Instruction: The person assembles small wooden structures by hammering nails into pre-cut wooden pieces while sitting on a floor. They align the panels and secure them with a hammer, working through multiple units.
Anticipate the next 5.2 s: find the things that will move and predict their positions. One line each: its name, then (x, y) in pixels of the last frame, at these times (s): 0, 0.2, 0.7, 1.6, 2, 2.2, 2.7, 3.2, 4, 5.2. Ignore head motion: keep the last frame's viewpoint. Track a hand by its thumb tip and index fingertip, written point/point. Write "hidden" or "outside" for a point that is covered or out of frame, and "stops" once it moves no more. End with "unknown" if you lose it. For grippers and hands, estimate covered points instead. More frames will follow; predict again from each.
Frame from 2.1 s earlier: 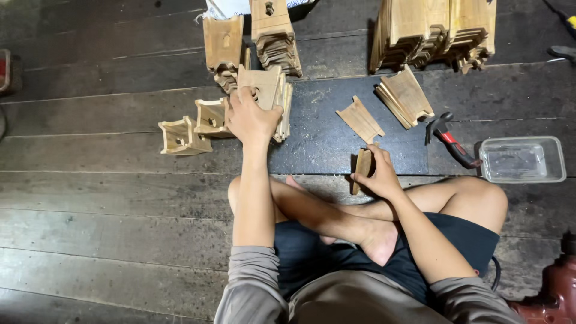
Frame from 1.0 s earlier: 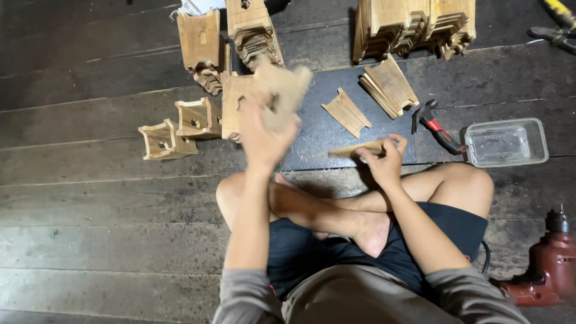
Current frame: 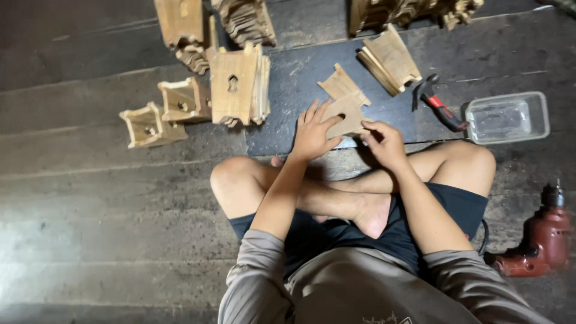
left hand: (342, 140)/(342, 119) (339, 138)/(322, 106) (325, 132)/(314, 120) (323, 131)/(315, 125) (326, 133)/(315, 126) (325, 130)/(314, 126) (322, 131)/(313, 126) (322, 131)/(313, 125) (352, 128)/(346, 119) (353, 129)/(343, 126)
right hand: (360, 134)/(361, 123) (361, 129)/(363, 123) (366, 128)/(367, 122) (367, 128)/(368, 125) (373, 126)/(373, 118) (371, 125)/(372, 115) (371, 125)/(371, 118) (371, 126)/(371, 119) (371, 126)/(371, 121) (501, 108)/(508, 104)

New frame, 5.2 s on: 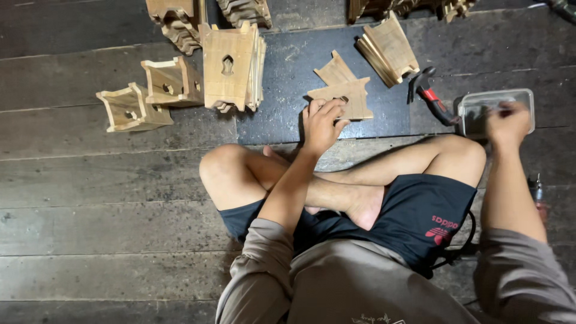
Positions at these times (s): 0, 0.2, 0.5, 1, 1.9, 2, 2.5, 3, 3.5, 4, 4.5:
right hand: (492, 106)/(499, 103) (470, 116)/(472, 110) (469, 114)/(470, 106) (470, 114)/(467, 110) (466, 87)/(483, 61) (485, 76)/(498, 61) (457, 123)/(456, 107) (460, 125)/(460, 118) (497, 110)/(491, 95) (372, 108)/(368, 104) (371, 114)/(360, 106)

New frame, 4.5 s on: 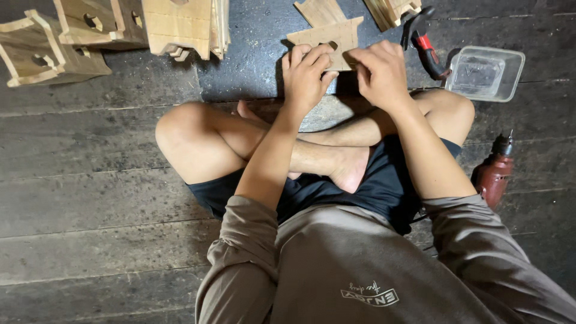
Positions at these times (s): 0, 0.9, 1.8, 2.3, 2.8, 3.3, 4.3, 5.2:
claw hammer with red and black handle: (424, 43) (424, 43) (424, 43) (424, 43) (424, 43) (424, 43) (424, 35) (390, 81)
right hand: (362, 64)/(350, 55) (356, 64)/(357, 67) (364, 62)/(357, 67) (360, 67)/(361, 51) (355, 64)/(359, 51) (357, 66)/(360, 59) (425, 45)/(432, 33) (381, 99)/(386, 89)

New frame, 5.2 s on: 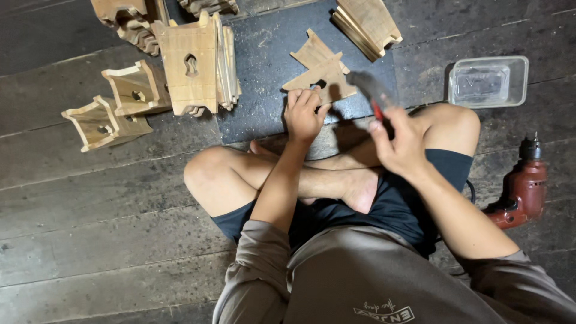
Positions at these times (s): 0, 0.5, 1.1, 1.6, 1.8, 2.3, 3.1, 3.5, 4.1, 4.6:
claw hammer with red and black handle: (376, 106) (363, 107) (359, 104) (380, 98) (375, 97) (388, 92) (380, 100) (364, 109) stops
left hand: (330, 105)/(318, 107) (331, 103)/(319, 106) (330, 104)/(320, 105) (330, 104)/(322, 96) (329, 106)/(321, 90) (332, 105)/(322, 98) (331, 104)/(322, 95) (327, 103)/(323, 89) (329, 104)/(323, 89) (329, 106)/(322, 101)
right hand: (370, 122)/(374, 113) (364, 122)/(363, 104) (359, 119)/(358, 103) (378, 115)/(379, 102) (377, 110)/(377, 98) (386, 112)/(389, 93) (381, 119)/(383, 100) (368, 122)/(366, 117) (368, 119)/(367, 114) (368, 119)/(366, 107)

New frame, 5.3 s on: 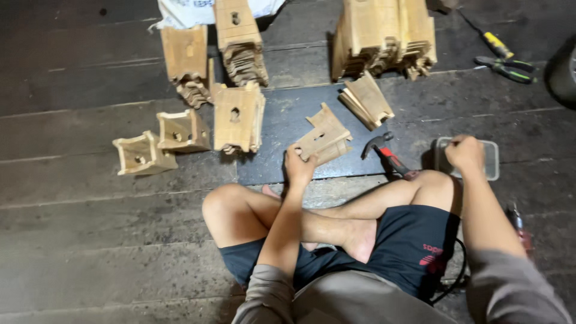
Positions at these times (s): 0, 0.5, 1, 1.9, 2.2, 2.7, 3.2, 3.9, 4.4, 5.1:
wooden panel with keyhole cutout: (320, 139) (325, 138) (334, 139) (343, 139) (343, 139) (345, 139) (346, 139) (345, 137) stops
plain wooden panel: (331, 152) (335, 153) (343, 154) hidden hidden hidden hidden hidden hidden hidden
claw hammer with red and black handle: (388, 154) (388, 154) (388, 154) (388, 154) (388, 154) (388, 154) (388, 154) (386, 151) (409, 139) (367, 150)
left hand: (315, 154)/(300, 147) (318, 157)/(308, 154) (328, 160)/(317, 158) (332, 163)/(324, 158) (332, 164)/(323, 158) (330, 165)/(325, 159) (328, 166)/(324, 158) (331, 162)/(324, 157) (333, 161)/(326, 156) (336, 159)/(327, 154)
right hand: (454, 147)/(448, 143) (445, 162)/(442, 155) (462, 142)/(458, 143) (337, 154)/(334, 155) (336, 155)/(333, 155) (337, 158)/(333, 160) (338, 159)/(338, 163) (378, 166)/(386, 141) (403, 152)/(407, 133) (367, 167)/(365, 144)

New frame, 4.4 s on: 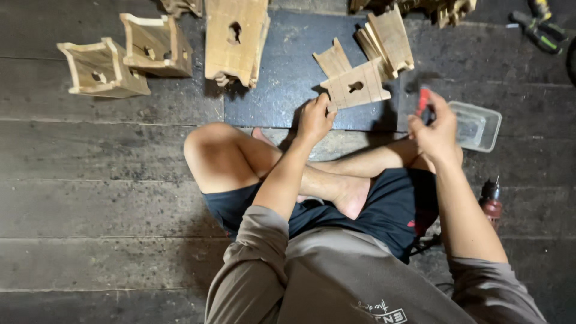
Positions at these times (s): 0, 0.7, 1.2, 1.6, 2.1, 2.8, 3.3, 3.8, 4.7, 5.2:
claw hammer with red and black handle: (423, 99) (381, 106) (373, 110) (373, 113) (362, 119) (368, 119) (390, 114) (385, 114) (378, 116) (376, 119)
left hand: (334, 113)/(327, 106) (337, 111)/(328, 104) (345, 106)/(336, 94) (344, 104)/(342, 101) (339, 110)/(339, 103) (340, 106)/(340, 102) (341, 108)/(336, 106) (336, 112)/(330, 107) (336, 111)/(334, 107) (338, 112)/(329, 106)
right hand: (416, 113)/(426, 92) (379, 126)/(384, 99) (370, 131)/(375, 109) (369, 133)/(374, 113) (361, 138)/(361, 118) (364, 137)/(368, 121) (377, 133)/(393, 111) (377, 132)/(388, 109) (375, 131)/(381, 121) (371, 133)/(376, 125)

